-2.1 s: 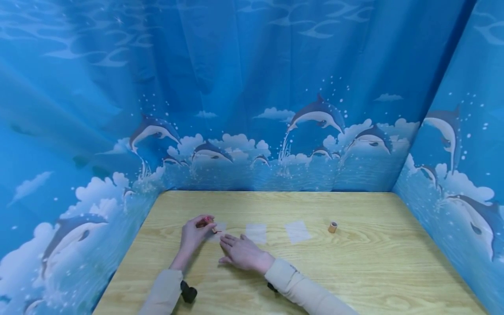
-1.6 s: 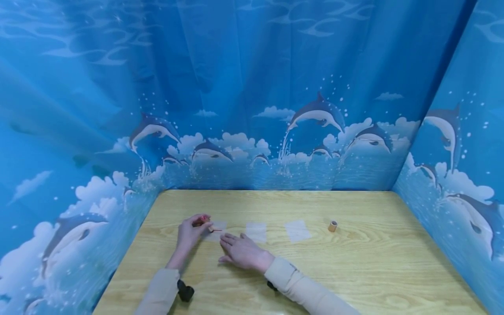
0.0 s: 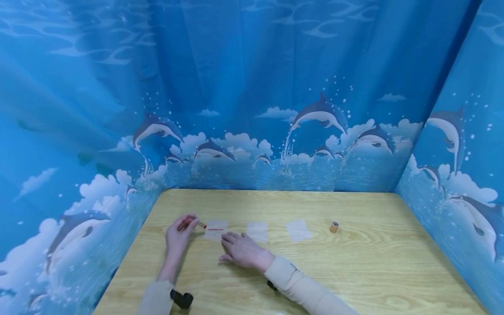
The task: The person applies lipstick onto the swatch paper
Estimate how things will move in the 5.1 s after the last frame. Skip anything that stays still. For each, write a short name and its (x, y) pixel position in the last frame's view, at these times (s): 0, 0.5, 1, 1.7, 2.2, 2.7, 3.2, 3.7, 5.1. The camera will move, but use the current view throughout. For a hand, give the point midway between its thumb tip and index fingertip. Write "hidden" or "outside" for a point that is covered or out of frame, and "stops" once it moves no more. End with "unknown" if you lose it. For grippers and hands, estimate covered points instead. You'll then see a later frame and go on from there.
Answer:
red lipstick tube: (195, 222) (191, 225) (192, 225) (195, 224) (199, 222) (203, 220) (207, 221) (214, 221) (246, 213)
left hand: (195, 218) (188, 221) (190, 221) (192, 220) (196, 218) (200, 216) (204, 217) (212, 217) (246, 208)
right hand: (219, 250) (219, 250) (218, 248) (226, 244) (242, 242) (256, 242) (264, 246) unknown

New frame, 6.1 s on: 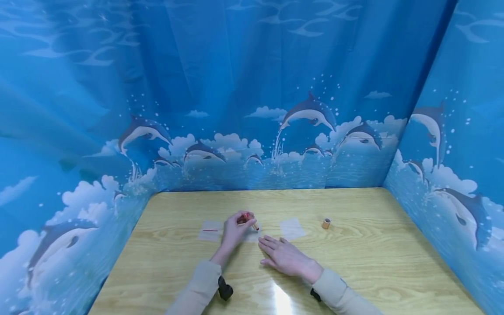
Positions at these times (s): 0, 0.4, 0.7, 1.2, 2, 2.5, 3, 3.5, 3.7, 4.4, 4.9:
red lipstick tube: (252, 221) (253, 224) (254, 223) (255, 223) (253, 223) (251, 223) (248, 224) (245, 224) (244, 224) (241, 225) (239, 225)
left hand: (253, 217) (256, 220) (258, 222) (259, 221) (256, 222) (254, 222) (252, 222) (248, 222) (248, 221) (245, 223) (243, 223)

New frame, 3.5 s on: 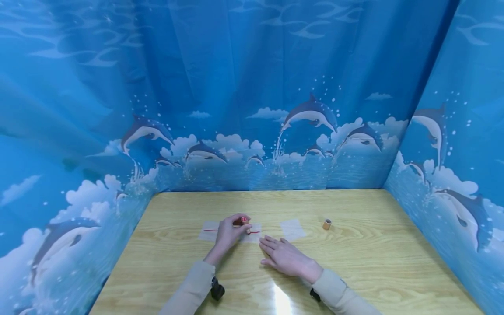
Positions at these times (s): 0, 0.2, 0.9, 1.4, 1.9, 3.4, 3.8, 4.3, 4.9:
red lipstick tube: (246, 224) (245, 224) (242, 225) (240, 225) (235, 224) (222, 225) (223, 225) (224, 224) (227, 223)
left hand: (250, 222) (249, 222) (246, 223) (244, 223) (237, 221) (217, 219) (217, 219) (219, 219) (221, 218)

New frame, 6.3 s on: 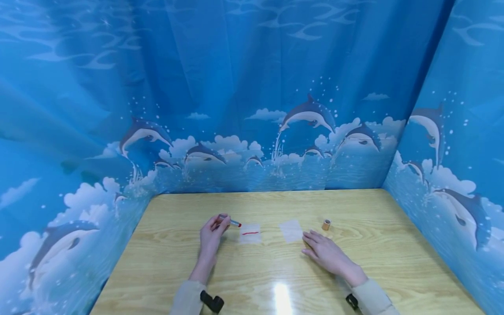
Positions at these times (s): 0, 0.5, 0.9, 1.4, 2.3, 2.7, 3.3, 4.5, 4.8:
red lipstick tube: (231, 221) (236, 219) (247, 213) (265, 209) (292, 213) (296, 218) stops
left hand: (227, 215) (232, 213) (244, 209) (263, 205) (293, 209) (298, 215) (302, 219) stops

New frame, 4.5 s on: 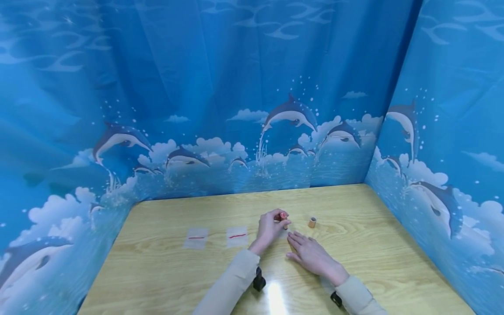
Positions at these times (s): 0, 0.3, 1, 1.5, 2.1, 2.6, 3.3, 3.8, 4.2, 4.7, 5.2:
red lipstick tube: (284, 220) (283, 220) (280, 221) (275, 221) (273, 221) (270, 223) (267, 221) (258, 221) (249, 223) (242, 226) (240, 229)
left hand: (288, 218) (287, 218) (283, 219) (280, 220) (276, 220) (275, 221) (269, 218) (257, 216) (246, 218) (237, 220) (235, 222)

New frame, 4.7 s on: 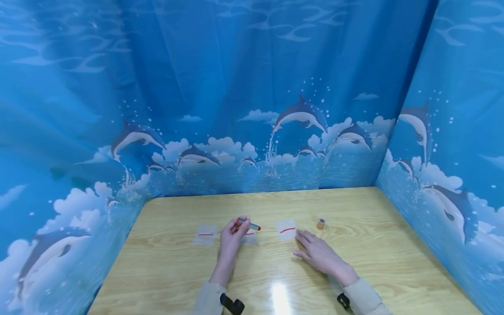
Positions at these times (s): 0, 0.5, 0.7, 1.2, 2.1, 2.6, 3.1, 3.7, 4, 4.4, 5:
red lipstick tube: (251, 225) (249, 227) (249, 227) (253, 227) (265, 226) (265, 227) (266, 229) stops
left hand: (247, 219) (244, 221) (244, 222) (246, 223) (257, 223) (260, 228) (264, 234) stops
right hand: (295, 244) (293, 239) (293, 237) (287, 232) (271, 230) (270, 226) (269, 225) stops

